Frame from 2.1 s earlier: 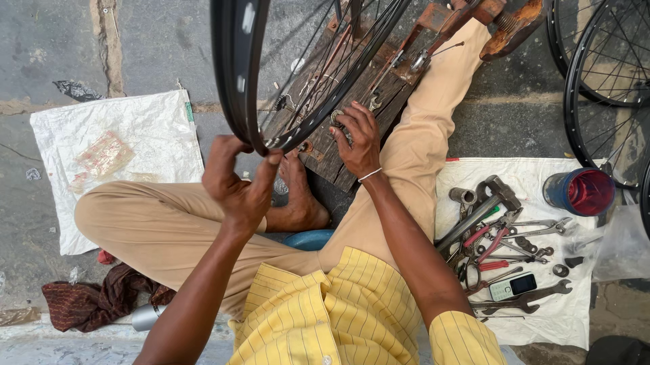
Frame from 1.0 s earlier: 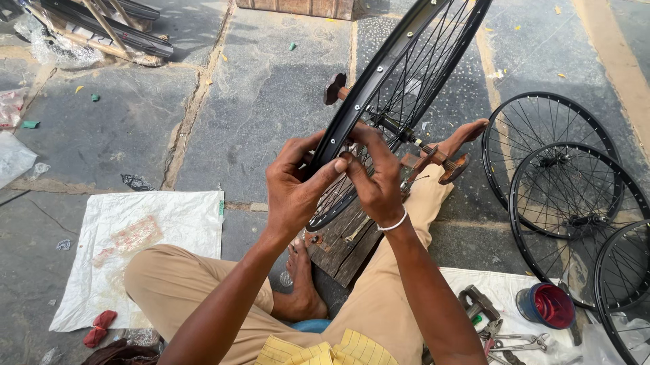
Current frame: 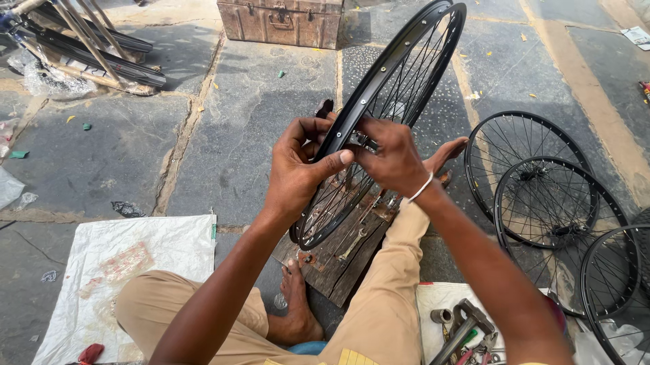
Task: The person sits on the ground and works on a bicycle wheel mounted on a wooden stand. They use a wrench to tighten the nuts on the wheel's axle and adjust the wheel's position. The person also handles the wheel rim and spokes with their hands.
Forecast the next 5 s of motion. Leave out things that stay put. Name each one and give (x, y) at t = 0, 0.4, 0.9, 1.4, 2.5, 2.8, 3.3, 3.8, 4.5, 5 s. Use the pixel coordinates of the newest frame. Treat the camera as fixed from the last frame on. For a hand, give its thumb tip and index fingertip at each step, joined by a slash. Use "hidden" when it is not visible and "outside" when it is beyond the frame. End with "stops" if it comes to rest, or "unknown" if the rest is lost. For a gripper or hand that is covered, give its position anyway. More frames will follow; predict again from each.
black spoked bicycle wheel: (376, 122) (378, 126) (327, 179) (334, 192) (331, 189) (330, 188) (331, 188) (349, 184) (325, 194) (352, 167)
small round metal spoke wrench: (355, 140) (383, 136) (348, 250) (342, 235) (341, 236) (341, 236) (341, 236) (343, 238) (341, 237) (318, 213)
left hand: (349, 154)/(331, 128) (385, 131)/(368, 83) (251, 223)/(263, 227) (296, 259)/(300, 266) (318, 245)/(305, 226) (316, 244)/(306, 231) (315, 244)/(307, 234) (342, 152)/(328, 165) (324, 243)/(318, 231) (316, 234)/(299, 203)
right hand: (345, 144)/(338, 121) (373, 137)/(397, 125) (349, 253)/(354, 248) (339, 243)/(342, 235) (337, 243)/(341, 237) (338, 244)/(341, 237) (338, 244)/(341, 238) (339, 244)/(343, 237) (336, 244)/(340, 237) (321, 223)/(326, 205)

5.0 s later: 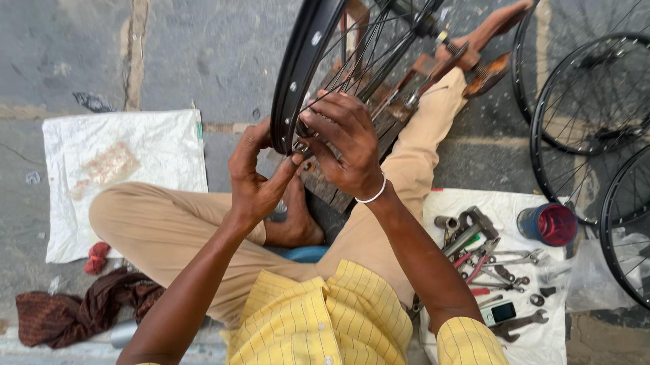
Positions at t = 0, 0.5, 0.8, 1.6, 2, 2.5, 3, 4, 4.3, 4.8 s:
black spoked bicycle wheel: (350, 56) outside outside (365, 39) (352, 75) (326, 100) (312, 108) (269, 124) (261, 126) (384, 67)
small round metal spoke wrench: (304, 127) (332, 39) (337, 41) outside (377, 181) (350, 176) (349, 177) (350, 178) (352, 175) (366, 183)
left hand: (302, 154)/(277, 113) (321, 66)/(299, 35) (324, 59)/(302, 17) outside (240, 143)/(256, 146) (289, 168)/(294, 171) (290, 169)/(296, 173) (286, 170)/(288, 173) (287, 126)/(283, 130) (321, 125)/(321, 123)
right hand: (309, 138)/(314, 116) (318, 51)/(314, 10) (304, 34)/(334, 7) (386, 22)/(395, 6) (368, 180)/(370, 181) (353, 180)/(354, 183) (351, 180)/(352, 182) (345, 182)/(352, 183) (345, 182)/(352, 183) (361, 188)/(367, 188)

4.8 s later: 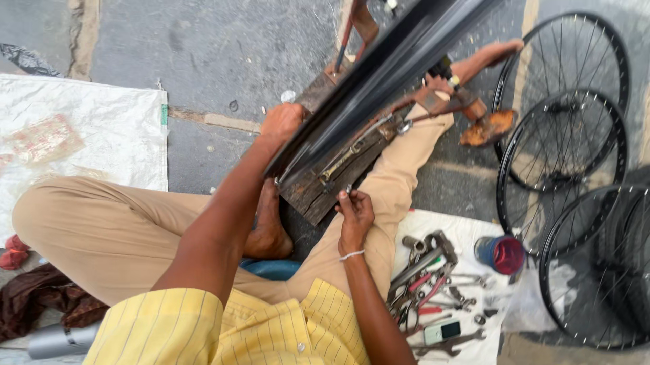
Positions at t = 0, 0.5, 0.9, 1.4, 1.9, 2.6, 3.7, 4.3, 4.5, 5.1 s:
black spoked bicycle wheel: (381, 76) (437, 60) (439, 61) (434, 57) (435, 57) (415, 60) (412, 69) (418, 72) (418, 73) (390, 70)
small round metal spoke wrench: (348, 190) (343, 192) (345, 191) (345, 190) (346, 188) (306, 211) (289, 208) (294, 207) (296, 203) (277, 224)
left hand: (307, 121)/(305, 118) (322, 131)/(304, 124) (322, 130)/(305, 123) (323, 129)/(306, 124) (325, 128)/(305, 127) (325, 128)/(304, 128) (324, 129)/(306, 127) (324, 130)/(306, 129) (324, 129)/(307, 128) (322, 125)/(306, 123)
right hand: (343, 194)/(347, 194) (340, 196)/(344, 197) (342, 195)/(345, 197) (342, 194)/(345, 195) (343, 194)/(347, 195) (292, 207)/(304, 198) (272, 188)/(284, 185) (282, 188)/(291, 179) (283, 185)/(292, 177) (255, 198)/(281, 216)

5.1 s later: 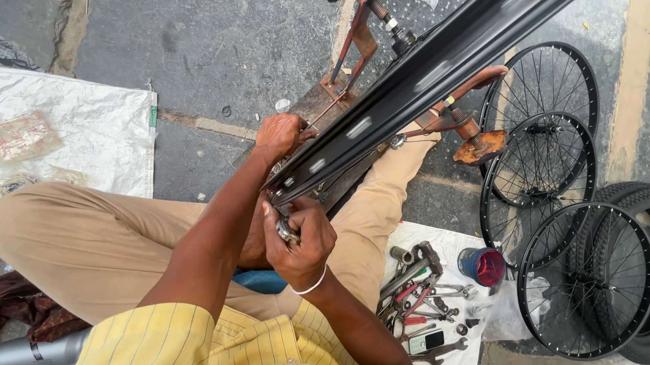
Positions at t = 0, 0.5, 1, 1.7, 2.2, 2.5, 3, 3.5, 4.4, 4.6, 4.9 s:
black spoked bicycle wheel: (411, 86) (418, 83) (408, 88) (404, 85) (398, 91) (380, 81) (440, 94) (512, 93) (537, 75) (500, 66) (464, 102)
small round metal spoke wrench: (286, 230) (291, 213) (298, 202) (288, 229) (297, 202) (315, 202) (353, 160) (416, 158) (458, 90) (468, 75) (465, 99)
left hand: (321, 133)/(304, 130) (321, 133)/(304, 130) (316, 130)/(306, 126) (315, 127)/(307, 124) (315, 125)/(305, 126) (308, 126)/(308, 117) (305, 168)/(306, 157) (381, 150)/(381, 142) (454, 93)/(442, 100) (497, 27)/(472, 15) (517, 18)/outside
right hand: (264, 201)/(291, 222) (283, 193)/(296, 202) (289, 189)/(299, 183) (272, 204)/(294, 224) (286, 188)/(299, 191) (306, 207)/(319, 196) (347, 176)/(361, 154) (391, 173)/(390, 124) (430, 127)/(451, 103) (495, 52)/(489, 47) (462, 118)/(463, 111)

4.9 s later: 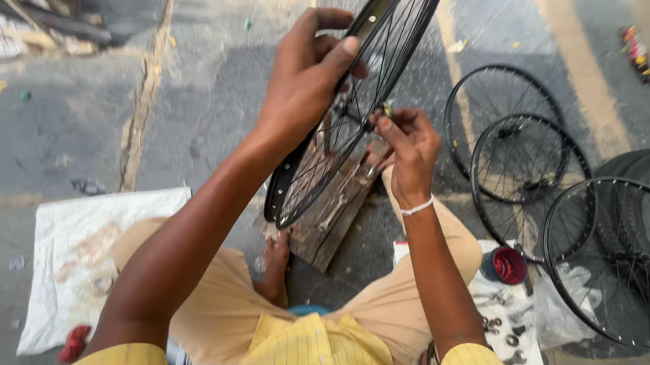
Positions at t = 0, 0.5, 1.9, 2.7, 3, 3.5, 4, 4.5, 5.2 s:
black spoked bicycle wheel: (350, 106) (321, 155) (267, 181) (278, 182) (278, 181) (298, 184) (286, 177) (310, 171) (383, 94)
small round metal spoke wrench: (384, 111) (332, 213) (324, 201) (324, 202) (323, 201) (324, 201) (324, 201) (321, 202) (343, 146)
left hand: (344, 54)/(346, 37) (230, 176)/(243, 179) (285, 224)/(287, 231) (297, 215)/(290, 203) (294, 215)/(287, 206) (244, 151)/(233, 144) (299, 215)/(291, 202) (290, 220)/(280, 204) (336, 165)/(317, 132)
right hand: (386, 123)/(389, 119) (331, 220)/(337, 216) (320, 209)/(324, 203) (319, 209)/(323, 203) (320, 209)/(324, 203) (321, 207)/(324, 201) (321, 209)/(324, 202) (317, 209)/(322, 202) (336, 147)/(335, 130)

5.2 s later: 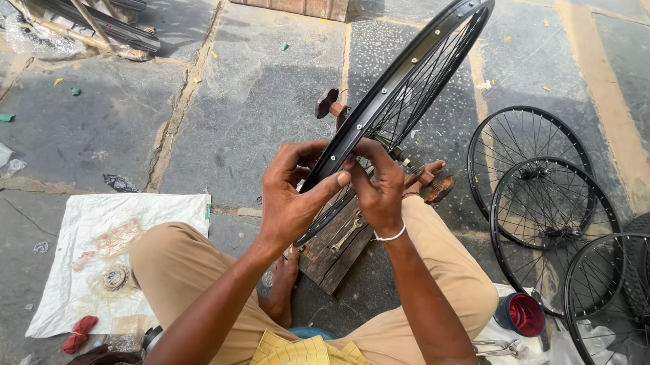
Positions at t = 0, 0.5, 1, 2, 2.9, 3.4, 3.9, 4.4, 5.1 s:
black spoked bicycle wheel: (391, 117) (390, 116) (396, 115) (384, 126) (367, 154) (371, 161) (374, 167) (374, 179) (374, 179)
small round metal spoke wrench: (352, 162) hidden hidden hidden (466, 152) (463, 158) (380, 239) (346, 246) (346, 246)
left hand: (346, 178)/(330, 148) (345, 181)/(331, 156) (347, 184)/(336, 161) (384, 147)/(365, 101) (395, 149)/(387, 100) (391, 155)/(382, 109) (385, 173)/(372, 125) unknown
right hand: (346, 163)/(346, 148) (339, 169)/(336, 148) (344, 179)/(332, 145) (372, 141)/(379, 131) (457, 153)/(465, 156) (455, 159)/(464, 163) (378, 236)/(382, 242) (352, 249)/(375, 245) (368, 267)/(375, 266)

